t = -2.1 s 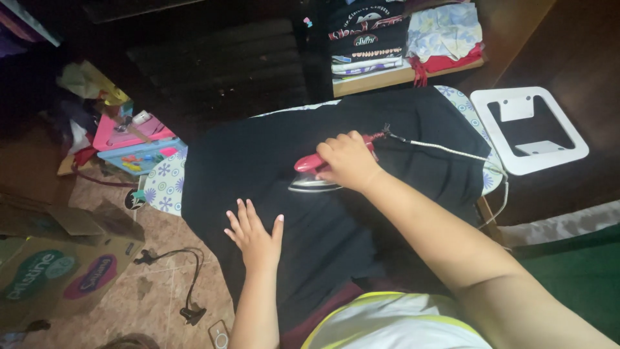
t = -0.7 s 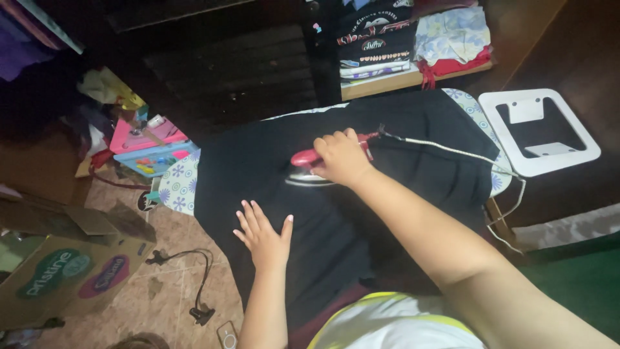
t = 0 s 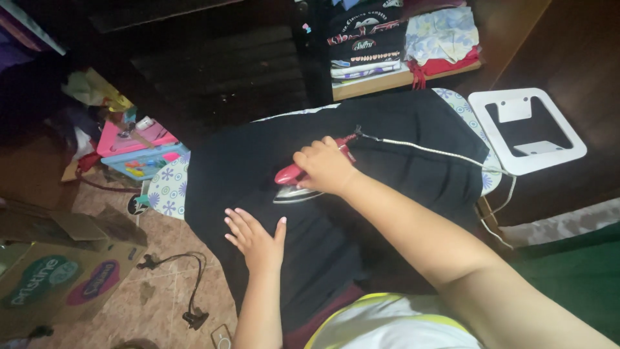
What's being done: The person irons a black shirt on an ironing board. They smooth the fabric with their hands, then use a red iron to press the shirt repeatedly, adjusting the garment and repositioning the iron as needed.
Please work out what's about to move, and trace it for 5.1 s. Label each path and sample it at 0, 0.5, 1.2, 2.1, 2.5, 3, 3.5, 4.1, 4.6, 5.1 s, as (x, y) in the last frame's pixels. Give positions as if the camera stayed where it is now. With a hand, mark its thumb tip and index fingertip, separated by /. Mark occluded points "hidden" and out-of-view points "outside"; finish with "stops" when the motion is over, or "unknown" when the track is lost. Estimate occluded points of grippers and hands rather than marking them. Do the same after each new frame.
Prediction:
red iron: (312, 176) (304, 164) (320, 128) (365, 131) (376, 143) (330, 179) (271, 175) (265, 144) (333, 123) (388, 129)
right hand: (301, 187)/(300, 161) (286, 172)/(292, 150) (297, 131)/(311, 112) (343, 129)/(360, 113) (359, 147)/(372, 128) (321, 190)/(321, 166) (256, 184)/(257, 162) (246, 151)/(250, 127) (314, 128)/(326, 109) (370, 131)/(386, 114)

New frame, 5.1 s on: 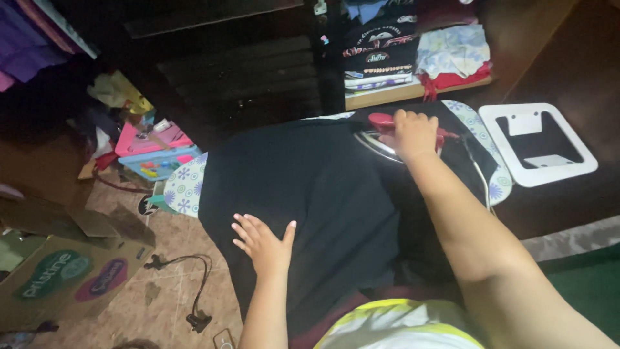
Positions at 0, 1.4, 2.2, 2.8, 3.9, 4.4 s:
red iron: (401, 138) (381, 157) (387, 148) stops
left hand: (293, 227)/(248, 217) outside (223, 209)/(211, 201) (185, 220)/(189, 237) (253, 281)/(234, 264) (306, 337)/(306, 326)
right hand: (383, 139)/(400, 123) (359, 160)/(379, 144) (504, 226)/(516, 244) (494, 147)/(499, 150) (501, 252)/(521, 245) (500, 324)/(497, 307)

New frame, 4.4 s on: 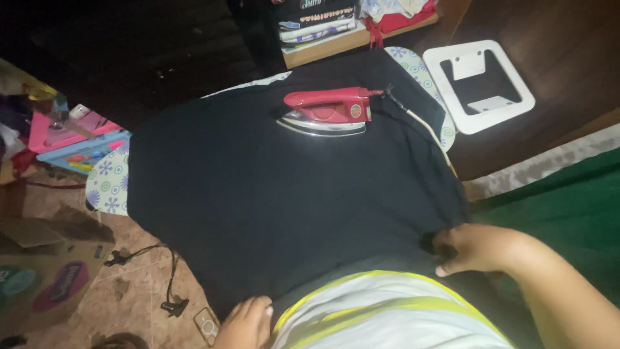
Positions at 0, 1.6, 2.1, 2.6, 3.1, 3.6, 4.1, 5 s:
red iron: (327, 111) (327, 111) (325, 109) (368, 106) (383, 112) (393, 108) (398, 107) (401, 102)
left hand: (267, 313)/(268, 301) (297, 304)/(314, 267) unknown
right hand: (442, 276)/(440, 258) (364, 115)/(363, 87) (299, 103)/(312, 88) (341, 86)/(362, 80) (358, 91)/(376, 88) (367, 93)/(386, 87) (376, 88)/(393, 84) (379, 81)/(397, 79)

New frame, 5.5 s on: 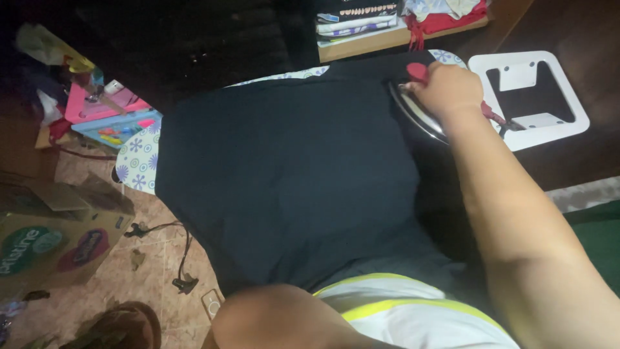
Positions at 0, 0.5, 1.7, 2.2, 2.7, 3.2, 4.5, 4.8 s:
red iron: (436, 105) (432, 105) (428, 107) (427, 109) (433, 108) (432, 107) (441, 108) (456, 102)
right hand: (407, 83)/(433, 81) (406, 89)/(432, 87) (405, 94)/(425, 90) (406, 95)/(424, 91) (410, 92)/(427, 89) (410, 94)/(428, 90) (419, 88)/(438, 86) (434, 78)/(457, 77)

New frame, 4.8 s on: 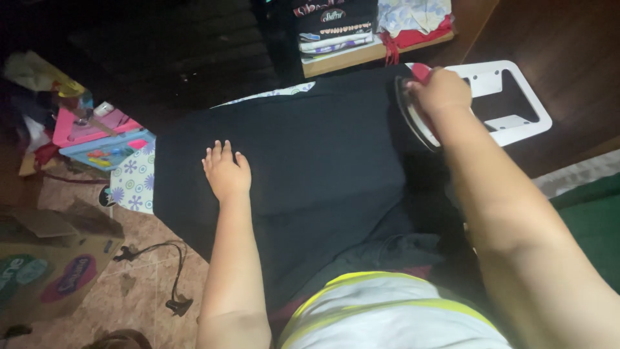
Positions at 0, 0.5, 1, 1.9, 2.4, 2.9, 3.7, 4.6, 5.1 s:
red iron: (431, 105) (344, 139) (370, 139) (470, 102) (471, 98) (479, 92) (479, 92) (466, 85) (409, 129)
right hand: (409, 85)/(430, 83) (328, 131)/(337, 122) (354, 127)/(366, 118) (425, 116)/(436, 106) (481, 90)/(486, 70) (472, 138)/(483, 141) (469, 212)/(466, 208) (459, 76)/(474, 69) (385, 123)/(405, 111)

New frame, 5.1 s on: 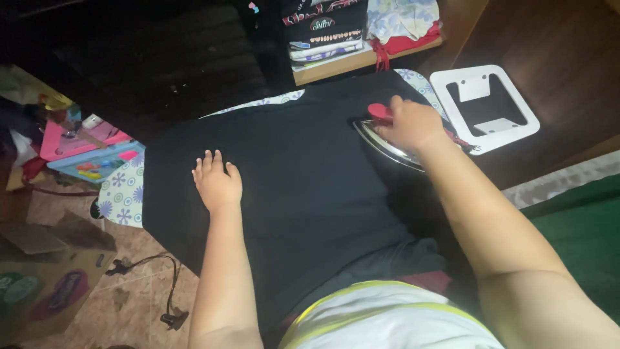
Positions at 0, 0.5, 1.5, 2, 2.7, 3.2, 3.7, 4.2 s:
red iron: (400, 137) (407, 135) (426, 131) (429, 127) (420, 130) (427, 122) (439, 117) (440, 115)
right hand: (377, 131)/(396, 118) (386, 128)/(404, 119) (400, 118)/(421, 115) (405, 111)/(427, 110) (397, 120)/(420, 115) (406, 109)/(427, 106) (416, 102)/(437, 101) (415, 97)/(441, 98)

